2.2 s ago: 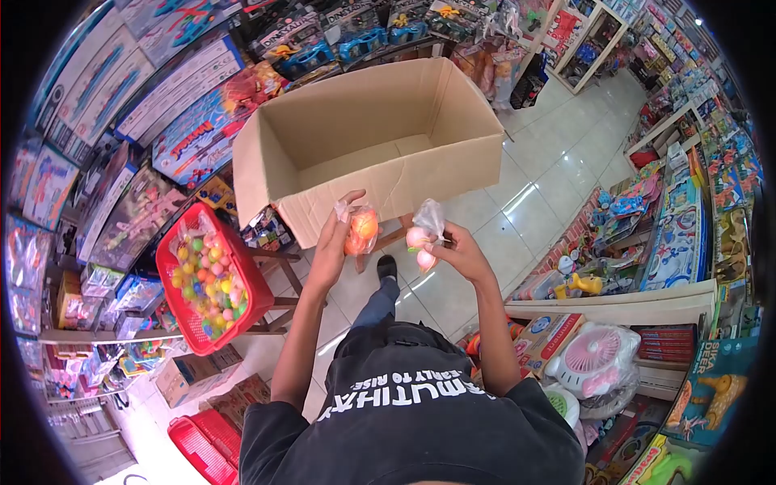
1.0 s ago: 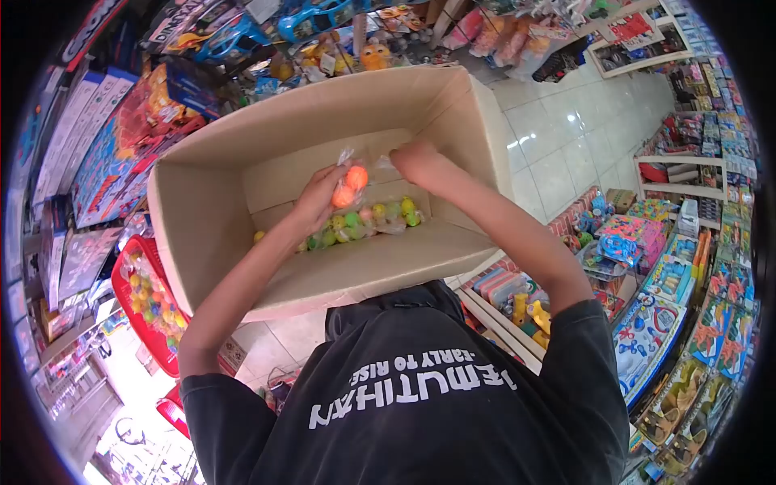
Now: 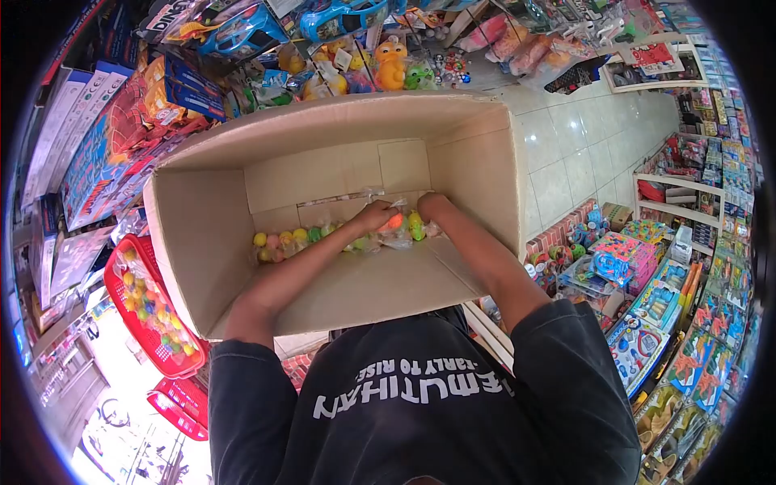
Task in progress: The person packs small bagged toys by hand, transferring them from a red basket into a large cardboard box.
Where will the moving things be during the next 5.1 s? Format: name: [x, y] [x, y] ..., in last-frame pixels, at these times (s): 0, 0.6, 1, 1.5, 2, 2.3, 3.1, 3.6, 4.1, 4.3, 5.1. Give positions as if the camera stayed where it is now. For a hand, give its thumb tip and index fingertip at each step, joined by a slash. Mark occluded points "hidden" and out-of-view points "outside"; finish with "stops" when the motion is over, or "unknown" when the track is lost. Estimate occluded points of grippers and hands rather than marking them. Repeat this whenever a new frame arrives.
bag of orange balls: [393, 222] [388, 209] [388, 198] [421, 197] [424, 201] [419, 205] [429, 198] [430, 203] [430, 203] [430, 203] hidden
left hand: [399, 209]/[399, 213] [392, 192]/[397, 199] [389, 183]/[392, 185] [421, 185]/[425, 184] [420, 185]/[429, 186] [423, 188]/[429, 190] [399, 188]/[409, 186] [368, 268]/[380, 252] [366, 348]/[373, 334] [345, 321]/[347, 310] [294, 362]/[295, 355]
right hand: [424, 216]/[424, 212] [417, 211]/[419, 208] [425, 211]/[427, 210] [419, 182]/[420, 184] [425, 191]/[426, 189] [423, 195]/[425, 191] [433, 190]/[432, 187] [448, 241]/[443, 223] [414, 341]/[415, 333] [394, 318]/[397, 312] [342, 325]/[345, 322]

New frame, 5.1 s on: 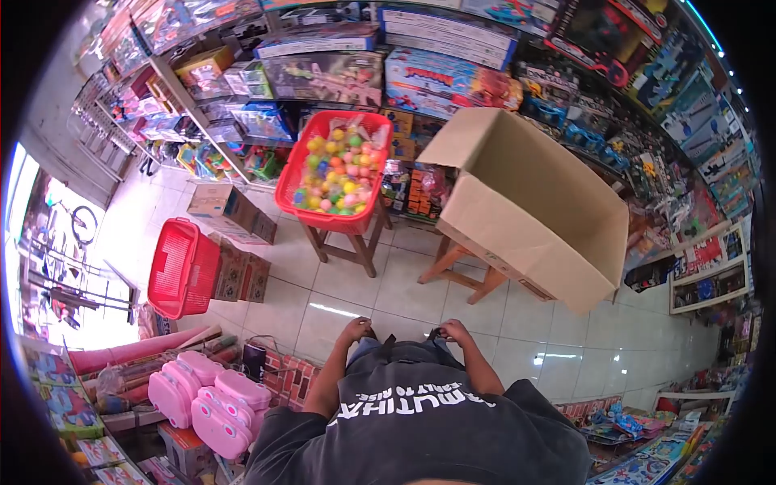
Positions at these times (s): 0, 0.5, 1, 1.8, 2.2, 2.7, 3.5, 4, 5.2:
bag of blue balls: hidden hidden [326, 170] [326, 170] [326, 170] [326, 170] [326, 170] [324, 170] [309, 164]
left hand: [370, 323]/[371, 322] [317, 307]/[320, 302] [285, 212]/[288, 202] [323, 181]/[324, 169] [321, 182]/[323, 171] [317, 171]/[319, 166] [293, 159]/[302, 159] [278, 158]/[292, 157] [286, 165]/[298, 161]
right hand: [439, 324]/[439, 326] [359, 289]/[361, 290] [315, 193]/[315, 196] [335, 173]/[342, 170] [336, 177]/[340, 168] [337, 183]/[339, 169] [320, 158]/[319, 160] [319, 178]/[326, 157] [305, 173]/[315, 164]

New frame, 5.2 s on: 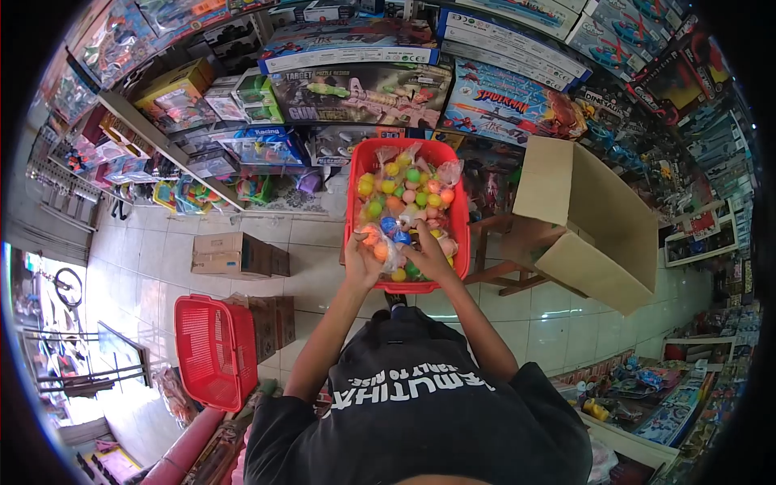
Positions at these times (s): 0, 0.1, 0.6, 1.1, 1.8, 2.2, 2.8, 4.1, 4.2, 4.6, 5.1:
bag of orange balls: [375, 244] [374, 252] [404, 273] [497, 287] [587, 314] [629, 275] [643, 226] [587, 269] stops
bag of blue balls: [395, 230] [392, 237] [419, 261] [514, 279] [599, 313] [641, 274] [646, 223] [582, 240] [582, 244] [581, 263] [581, 268]
left hand: [362, 235]/[374, 225] [361, 240]/[374, 231] [392, 253]/[411, 250] [491, 264]/[507, 268] [594, 296]/[596, 299] [633, 257]/[635, 259] [641, 207]/[641, 215] [589, 247]/[586, 244] [590, 251]/[585, 249] [583, 268]/[580, 264] [583, 272]/[581, 261]
right hand: [400, 247]/[406, 232] [397, 254]/[404, 239] [427, 284]/[432, 268] [517, 304]/[522, 296] [607, 323]/[609, 322] [641, 293]/[645, 280] [654, 234]/[650, 232] [590, 267]/[587, 260] [588, 269]/[585, 261] [590, 261]/[588, 259] [589, 272]/[588, 262]

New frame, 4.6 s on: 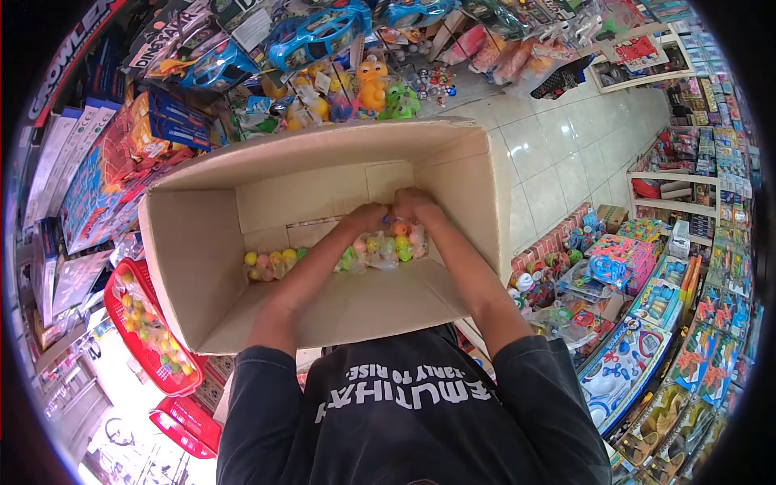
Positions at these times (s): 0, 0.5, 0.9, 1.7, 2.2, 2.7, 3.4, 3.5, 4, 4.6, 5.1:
left hand: [388, 229]/[387, 219] [394, 231]/[390, 210] [392, 234]/[393, 216] [385, 205]/[379, 200] [384, 218]/[381, 208] [390, 234]/[391, 211] [386, 230]/[388, 212] [386, 228]/[389, 211] [387, 227]/[385, 211] [391, 228]/[402, 211] [388, 224]/[399, 200]
right hand: [398, 213]/[401, 204] [409, 224]/[407, 202] [410, 222]/[407, 207] [404, 224]/[396, 210] [393, 208]/[397, 203] [401, 214]/[402, 213] [408, 218]/[405, 216] [409, 217]/[409, 214] [409, 213]/[410, 209] [409, 219]/[413, 212] [416, 208]/[416, 203]

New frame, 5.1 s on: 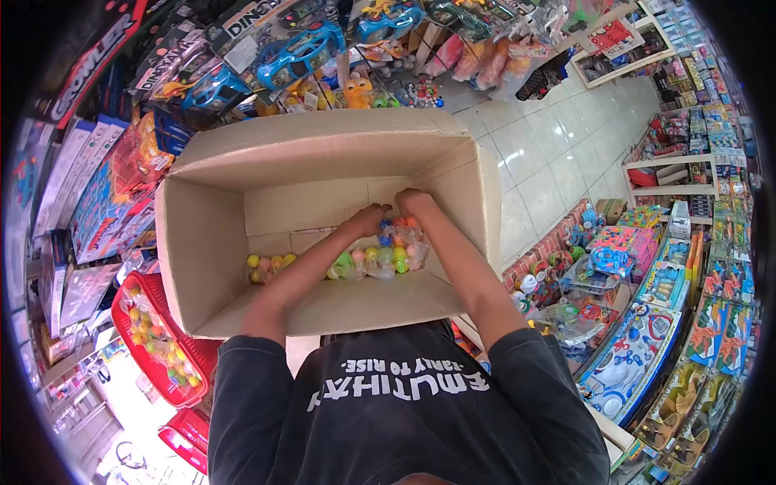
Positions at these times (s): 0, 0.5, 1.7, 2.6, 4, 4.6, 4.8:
bag of yellow balls: hidden hidden hidden hidden [160, 385] [153, 396] [154, 406]
left hand: [381, 229]/[390, 206] [357, 279]/[367, 250] [314, 380]/[316, 377] [209, 419]/[207, 410] [152, 390]/[153, 382] [149, 399]/[150, 389] [147, 407]/[147, 398]
right hand: [407, 212]/[407, 207] [411, 240]/[409, 231] [382, 341]/[385, 340] [221, 401]/[225, 398] [166, 388]/[157, 379] [158, 396]/[153, 387] [165, 387]/[160, 378]

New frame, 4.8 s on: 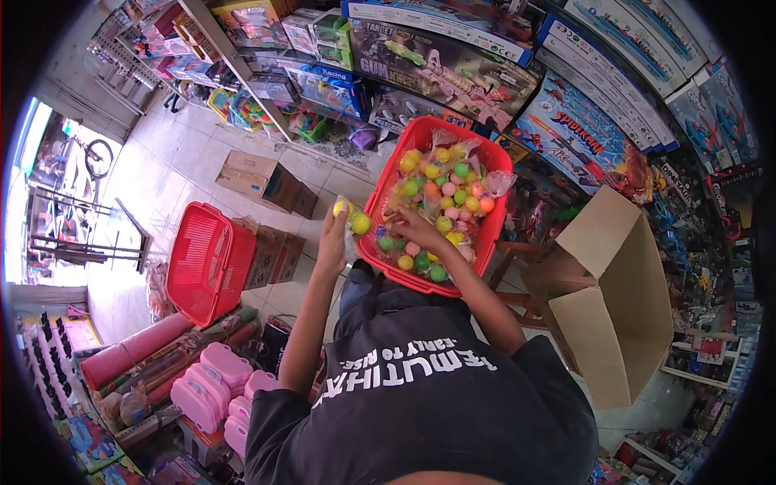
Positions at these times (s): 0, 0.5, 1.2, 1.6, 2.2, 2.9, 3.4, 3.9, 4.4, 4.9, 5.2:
bag of yellow balls: [352, 218] [350, 228] [377, 224] [392, 227] [439, 271] [525, 351] [592, 383] [644, 341] [623, 307] [601, 308] [596, 314]
bag of green balls: hidden hidden [411, 225] [418, 227] [455, 285] [543, 376] [588, 412] [648, 372] [607, 335] [583, 334] [583, 332]
left hand: [345, 208]/[353, 203] [341, 210]/[352, 207] [371, 203]/[383, 206] [397, 214]/[406, 211] [449, 274]/[456, 267] [538, 344]/[538, 346] [603, 382]/[602, 376] [649, 344]/[650, 335] [629, 310]/[625, 306] [607, 309]/[603, 307] [601, 317]/[596, 314]
right hand: [388, 229]/[385, 215] [382, 249]/[383, 230] [423, 230]/[414, 211] [419, 226]/[422, 222] [453, 297]/[466, 293] [545, 385]/[550, 385] [589, 418]/[588, 420] [651, 377]/[651, 379] [612, 330]/[612, 326] [588, 335]/[586, 332] [588, 335]/[590, 326]

